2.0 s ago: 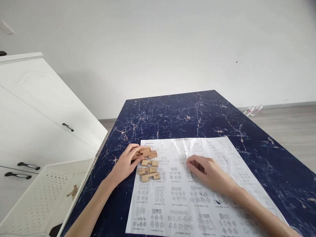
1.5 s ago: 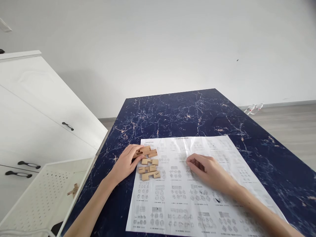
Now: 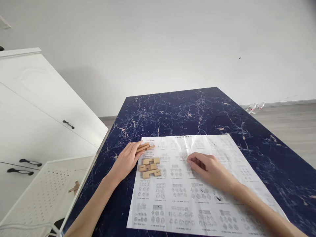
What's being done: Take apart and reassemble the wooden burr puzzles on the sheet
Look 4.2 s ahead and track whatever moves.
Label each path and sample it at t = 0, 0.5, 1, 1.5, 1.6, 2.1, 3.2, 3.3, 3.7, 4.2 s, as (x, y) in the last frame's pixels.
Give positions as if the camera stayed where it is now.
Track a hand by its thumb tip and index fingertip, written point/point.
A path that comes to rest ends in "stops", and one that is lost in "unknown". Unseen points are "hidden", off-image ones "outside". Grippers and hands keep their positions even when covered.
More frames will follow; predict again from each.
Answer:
flat slotted wooden piece marked 3: (144, 147) (145, 145) (183, 154) (193, 157) (192, 158) (193, 155) (197, 144) stops
flat slotted wooden piece marked 2: (142, 146) (141, 146) (174, 155) (182, 161) (181, 161) (183, 156) (187, 173) (187, 173) (186, 176) (182, 173)
flat wooden piece with open notch: (143, 150) (140, 150) (177, 160) (189, 167) (188, 168) (190, 166) (189, 160) (194, 164) (192, 164) (192, 166)
left hand: (143, 152)/(144, 142) (141, 150)/(143, 143) (179, 160)/(178, 155) (189, 165)/(186, 168) (187, 166)/(184, 168) (181, 155)/(180, 163) (179, 161)/(178, 168) (182, 164)/(183, 169) (187, 170)/(180, 158) (191, 178)/(175, 165)
right hand: (189, 161)/(188, 166) (189, 162)/(188, 166) (196, 154)/(189, 154) (193, 158)/(194, 165) (191, 161)/(192, 167) (192, 156)/(192, 162) (205, 143)/(202, 150) stops

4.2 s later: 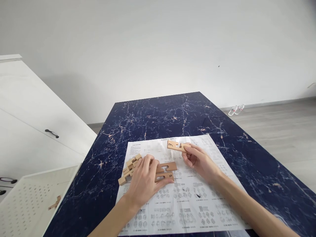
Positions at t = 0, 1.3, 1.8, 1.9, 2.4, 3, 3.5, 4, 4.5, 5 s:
flat slotted wooden piece marked 3: (178, 146) (169, 159) (169, 160) (168, 161) (168, 163) (169, 165) (161, 167) (162, 165) (152, 158) (155, 161)
flat slotted wooden piece marked 2: (164, 176) (152, 158) (156, 159) (155, 159) (157, 161) (157, 156) (169, 166) (167, 166) (155, 158) (160, 160)
flat wooden piece with open notch: (167, 167) (167, 167) (167, 167) (167, 167) (167, 167) (167, 167) (168, 167) (169, 167) (170, 167) (173, 150)
left hand: (173, 180)/(159, 169) (158, 164)/(161, 166) (161, 169)/(164, 153) (161, 168)/(163, 152) (164, 171)/(160, 150) (157, 161)/(163, 151) (170, 173)/(171, 185) (163, 166)/(173, 177) (151, 155)/(163, 156) (154, 158)/(163, 155)
right hand: (184, 146)/(182, 152) (175, 158)/(173, 162) (175, 160)/(175, 164) (174, 161)/(173, 165) (173, 163)/(172, 167) (170, 168)/(169, 173) (166, 175)/(170, 179) (166, 175)/(166, 174) (169, 170)/(170, 166) (180, 150)/(180, 154)

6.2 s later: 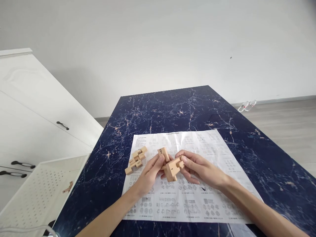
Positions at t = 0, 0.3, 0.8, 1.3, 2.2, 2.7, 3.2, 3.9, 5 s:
flat slotted wooden piece marked 3: (165, 158) (167, 160) (169, 166) (168, 161) (175, 162) (214, 131) (216, 134) stops
flat slotted wooden piece marked 2: (171, 162) (178, 168) (175, 179) (176, 170) (179, 158) (220, 131) (223, 135) stops
flat wooden piece with open notch: (174, 167) (171, 171) (162, 177) (163, 171) (169, 163) (210, 133) stops
notched wooden block marked 2: (139, 152) (139, 152) (139, 152) (139, 152) (139, 152) (139, 152) (148, 158) (165, 168) (173, 154)
plain notched wooden block: (137, 159) (137, 159) (137, 159) (137, 159) (137, 159) (137, 159) (147, 164) (165, 173) (160, 164)
notched wooden block with logo: (133, 167) (133, 167) (133, 167) (133, 167) (133, 167) (133, 167) (133, 167) (166, 178) (157, 170)
left hand: (165, 155)/(174, 162) (164, 156)/(170, 165) (165, 156)/(170, 169) (161, 153)/(170, 146) (176, 173)/(169, 148) (177, 171)/(177, 162) (161, 155)/(157, 145) (180, 180)/(172, 160) (161, 176)/(158, 162)
right hand: (179, 157)/(177, 167) (176, 162)/(176, 171) (173, 171)/(173, 179) (175, 161)/(174, 170) (180, 154)/(178, 162) (208, 133)/(209, 135) (177, 155)/(180, 162) (177, 157)/(178, 162) (177, 163)/(174, 156)

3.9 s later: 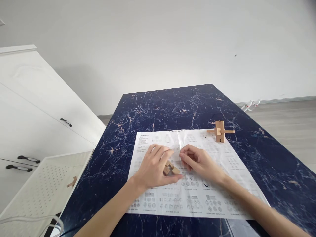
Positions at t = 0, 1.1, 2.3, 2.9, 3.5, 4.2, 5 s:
notched wooden block marked 2: (169, 163) (177, 150) stops
plain notched wooden block: (169, 168) (163, 160) (168, 147) (172, 152) (169, 169) (171, 166) (175, 153)
notched wooden block with logo: (170, 172) (160, 165) (179, 150) (180, 155) (180, 164) (179, 162) (179, 151)
left hand: (183, 175)/(175, 156) (164, 172)/(161, 158) (161, 143)/(170, 145) (176, 162)/(182, 165) (176, 163)/(182, 153) (174, 161)/(175, 183) (178, 159)/(185, 156)
right hand: (180, 154)/(181, 159) (180, 159)/(177, 152) (181, 157)/(180, 150) (179, 161)/(178, 154) (180, 170)/(172, 163) (180, 167)/(173, 161) (181, 154)/(181, 154)

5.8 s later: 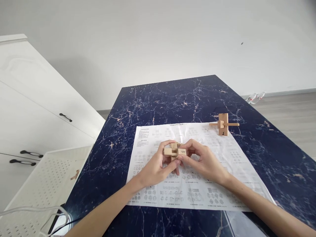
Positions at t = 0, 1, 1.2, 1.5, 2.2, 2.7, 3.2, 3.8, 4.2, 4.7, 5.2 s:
notched wooden block marked 2: (175, 145) (175, 145) (175, 145) (181, 147) (182, 157) (182, 160) (178, 166) (177, 159) (179, 162) (211, 128) (205, 132)
plain notched wooden block: (174, 151) (176, 164) (171, 156) (165, 149) (169, 156) (175, 160) (178, 158) (177, 169) (176, 166) (214, 132) (207, 138)
notched wooden block with logo: (175, 152) (175, 152) (171, 146) (165, 143) (168, 146) (175, 152) (179, 158) (178, 157) (174, 160) (213, 128) (206, 135)
left hand: (181, 161)/(178, 145) (175, 151)/(178, 153) (169, 143)/(175, 147) (177, 155)/(168, 140) (182, 167)/(171, 141) (189, 175)/(178, 146) (188, 175)/(181, 151) (191, 187)/(182, 152) (189, 178)/(180, 147) (176, 153)/(171, 140) (175, 161)/(180, 159)
right hand: (178, 155)/(181, 154) (181, 149)/(185, 162) (184, 143)/(184, 144) (181, 149)/(178, 147) (183, 149)/(179, 155) (178, 168)/(169, 157) (174, 171)/(171, 170) (180, 160)/(187, 167) (180, 151)/(191, 171) (200, 130)/(196, 127) (176, 164)/(175, 167)

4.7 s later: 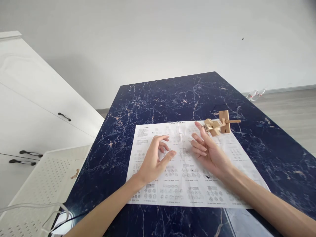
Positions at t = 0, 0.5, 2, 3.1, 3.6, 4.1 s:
notched wooden block marked 2: (211, 126) (205, 130) stops
plain notched wooden block: (214, 130) (207, 136) stops
notched wooden block with logo: (213, 126) (206, 133) stops
left hand: (176, 151)/(170, 139) (174, 160)/(179, 157) (172, 162)/(176, 163) stops
right hand: (199, 128)/(195, 125) (175, 162)/(175, 166) (175, 163)/(175, 167) stops

